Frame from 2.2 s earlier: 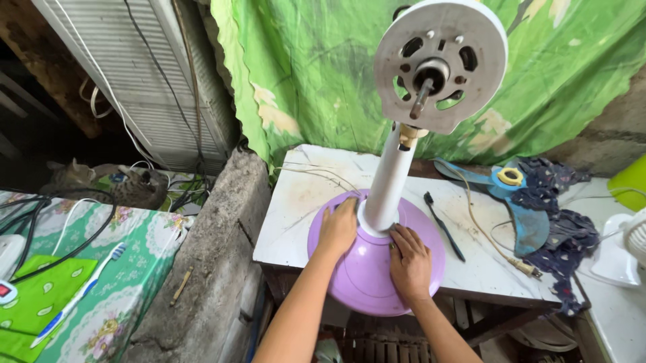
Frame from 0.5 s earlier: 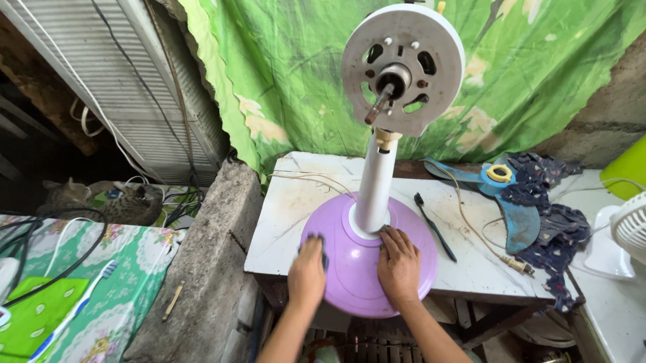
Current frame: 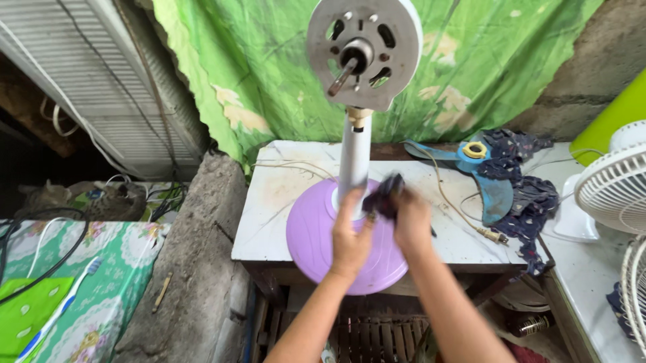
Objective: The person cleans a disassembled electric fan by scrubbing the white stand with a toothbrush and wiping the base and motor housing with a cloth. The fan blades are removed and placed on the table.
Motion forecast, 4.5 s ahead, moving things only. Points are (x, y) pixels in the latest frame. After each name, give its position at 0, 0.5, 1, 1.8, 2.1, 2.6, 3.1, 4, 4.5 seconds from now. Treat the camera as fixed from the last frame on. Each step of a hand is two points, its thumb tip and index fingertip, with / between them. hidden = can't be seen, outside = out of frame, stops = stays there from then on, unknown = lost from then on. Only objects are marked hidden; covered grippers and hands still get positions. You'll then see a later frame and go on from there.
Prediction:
small dark patterned cloth: (384, 198) (374, 188) (373, 192) hidden hidden (404, 254) (387, 253) (381, 218) (410, 202)
left hand: (376, 213)/(360, 188) (349, 217)/(337, 188) (348, 218)/(336, 191) (349, 219)/(334, 190) (349, 217)/(336, 189) (350, 217)/(335, 190) (341, 215)/(336, 190) (328, 206)/(328, 191) (352, 229)/(340, 205)
right hand: (394, 192)/(384, 190) (374, 192)/(370, 183) (377, 194)/(366, 179) (368, 181)/(360, 178) (367, 181)/(357, 176) (399, 280)/(401, 260) (395, 278)/(386, 259) (377, 240)/(369, 223) (413, 213)/(412, 203)

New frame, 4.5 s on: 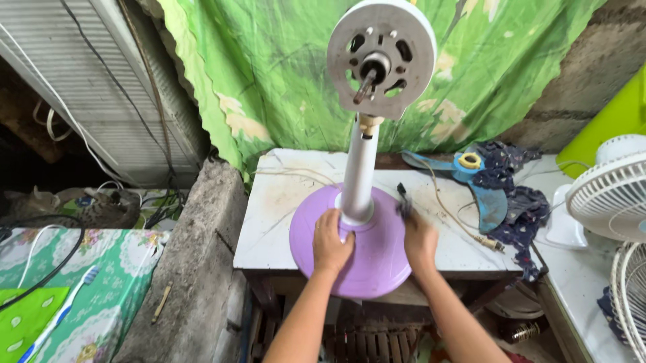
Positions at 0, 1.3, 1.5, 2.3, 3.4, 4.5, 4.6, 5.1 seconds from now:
small dark patterned cloth: (406, 208) (371, 195) (374, 166) hidden hidden (439, 105) (451, 16) (425, 116)
right hand: (410, 218)/(408, 209) (356, 199)/(375, 179) (363, 177)/(385, 155) (375, 122)/(372, 135) (389, 122)/(373, 128) (446, 120)/(442, 99) (443, 66)/(447, 38) (429, 102)/(435, 84)

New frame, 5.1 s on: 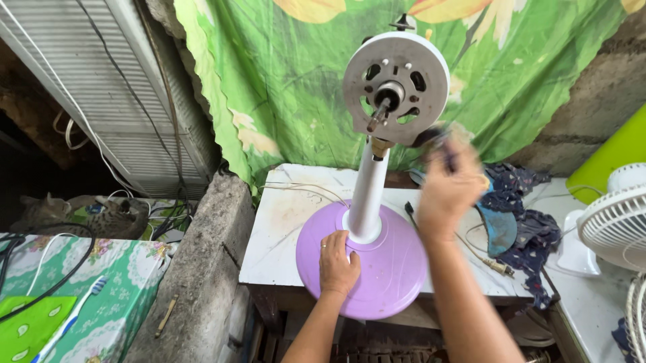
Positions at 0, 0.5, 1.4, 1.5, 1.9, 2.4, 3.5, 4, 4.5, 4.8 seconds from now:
small dark patterned cloth: (437, 141) (445, 103) (429, 110) (424, 123) (425, 93) (424, 73) outside (445, 9) (415, 15) (422, 9)
bladeless fan with white stand and purple base: (369, 188) (372, 184) (371, 186) (372, 186) (371, 186) (372, 186) (409, 129) (400, 133) (398, 135) (400, 139)
left hand: (353, 251)/(347, 230) (353, 252)/(347, 231) (353, 254)/(347, 232) (353, 253)/(347, 231) (353, 254)/(347, 232) (354, 251)/(347, 230) (402, 57)/(399, 14) (393, 74)/(395, 30) (385, 79)/(381, 36) (382, 83)/(379, 40)
right hand: (442, 127)/(448, 110) (433, 141)/(425, 116) (432, 113)/(425, 104) (429, 125)/(422, 116) (442, 107)/(438, 96) (443, 83)/(440, 71) outside (452, 4)/outside (443, 3)/outside (440, 4)/outside

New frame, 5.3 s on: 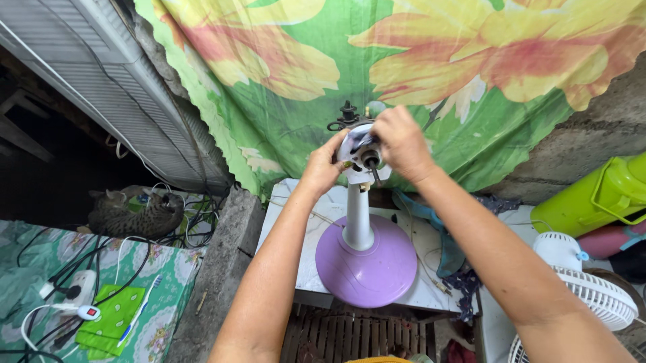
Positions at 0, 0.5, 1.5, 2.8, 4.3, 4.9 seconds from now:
small dark patterned cloth: (363, 141) (400, 129) (341, 134) (347, 195) (345, 204) (323, 223)
bladeless fan with white stand and purple base: (357, 207) (353, 213) (351, 208) (349, 206) (334, 234) (334, 231)
left hand: (350, 167)/(349, 132) (340, 173)/(337, 140) (340, 173)/(338, 140) (329, 168)/(322, 136) (331, 208)/(328, 199) (318, 228)/(319, 221)
right hand: (382, 139)/(377, 134) (402, 129)/(399, 122) (369, 147)/(359, 138) (357, 192)/(359, 181) (355, 195)/(345, 180) (359, 198)/(351, 182)

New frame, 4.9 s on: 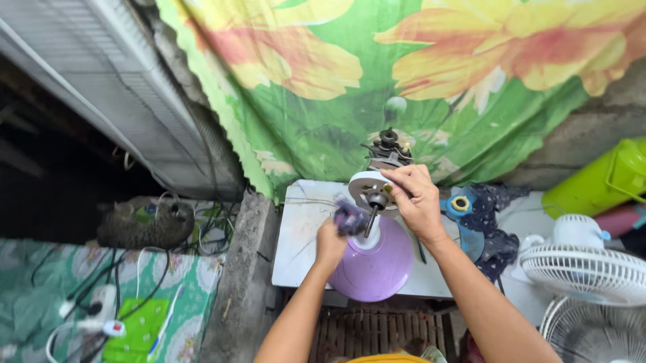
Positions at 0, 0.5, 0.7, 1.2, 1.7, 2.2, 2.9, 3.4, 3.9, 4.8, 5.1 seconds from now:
small dark patterned cloth: (349, 217) (352, 199) (354, 227) (361, 249) (363, 228) (381, 186) (389, 195) (398, 200) (420, 198) (428, 191) (403, 222)
bladeless fan with white stand and purple base: (370, 222) (359, 223) (369, 224) (376, 226) (380, 231) (371, 231) (369, 223) (371, 228) (375, 227) (374, 221) (375, 220)
left hand: (345, 223)/(346, 215) (344, 195)/(343, 190) (343, 221)/(345, 214) (358, 241)/(355, 239) (356, 226)/(353, 223) (370, 198)/(370, 175) (370, 188)/(369, 176) (374, 189)/(371, 178) (382, 198)/(376, 188) (362, 195)/(365, 179) (345, 206)/(344, 185)
right hand: (392, 188)/(385, 172) (388, 188)/(385, 172) (390, 188)/(386, 172) (392, 186)/(386, 171) (398, 185)/(392, 170) (396, 185)/(392, 173) (407, 190)/(400, 180) (414, 186)/(406, 174) (434, 189)/(428, 177) (429, 192)/(419, 182) (411, 210)/(407, 197)

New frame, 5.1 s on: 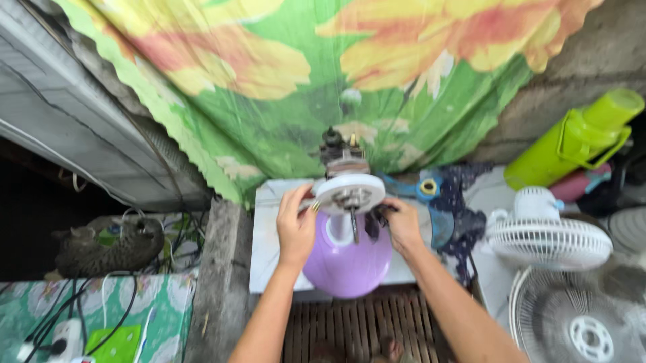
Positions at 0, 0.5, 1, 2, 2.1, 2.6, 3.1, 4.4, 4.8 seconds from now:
small dark patterned cloth: (374, 219) hidden hidden (337, 268) (364, 233) (348, 257) (332, 282) (353, 246) (353, 249)
bladeless fan with white stand and purple base: (343, 222) (344, 226) (344, 232) (342, 233) (343, 231) (344, 234) stops
left hand: (312, 210)/(309, 189) (349, 217)/(343, 200) (356, 205)/(347, 189) (355, 207)/(340, 189) (355, 207)/(341, 190) (356, 210)/(343, 192) (356, 212)/(343, 192) (354, 214)/(342, 195) (354, 214)/(343, 198)
right hand: (381, 206)/(376, 194) (357, 206)/(352, 197) (356, 216)/(355, 206) (356, 265)/(349, 260) (364, 252)/(359, 245) (316, 260)/(315, 246) (346, 287)/(341, 281) (359, 257)/(351, 248) (362, 255)/(354, 249)

